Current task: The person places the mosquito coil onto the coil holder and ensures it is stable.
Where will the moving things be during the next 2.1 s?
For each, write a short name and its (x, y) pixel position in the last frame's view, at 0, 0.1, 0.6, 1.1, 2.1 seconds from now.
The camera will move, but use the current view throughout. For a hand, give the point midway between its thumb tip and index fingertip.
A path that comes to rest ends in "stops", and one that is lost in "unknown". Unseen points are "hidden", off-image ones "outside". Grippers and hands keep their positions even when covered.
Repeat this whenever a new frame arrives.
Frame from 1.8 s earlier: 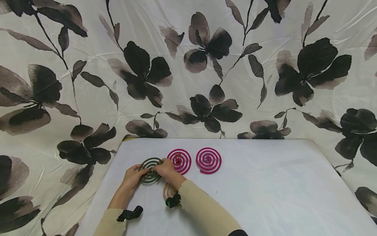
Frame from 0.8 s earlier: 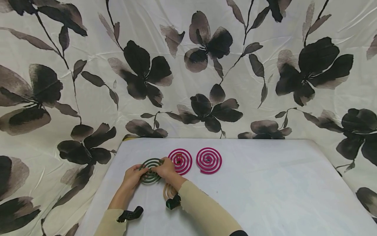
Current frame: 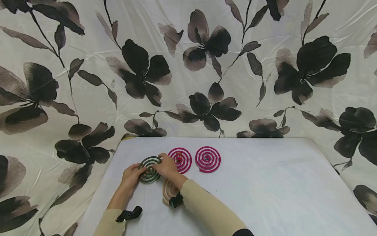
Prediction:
right hand: (151, 160) (152, 160) (157, 160) (166, 159) (190, 158)

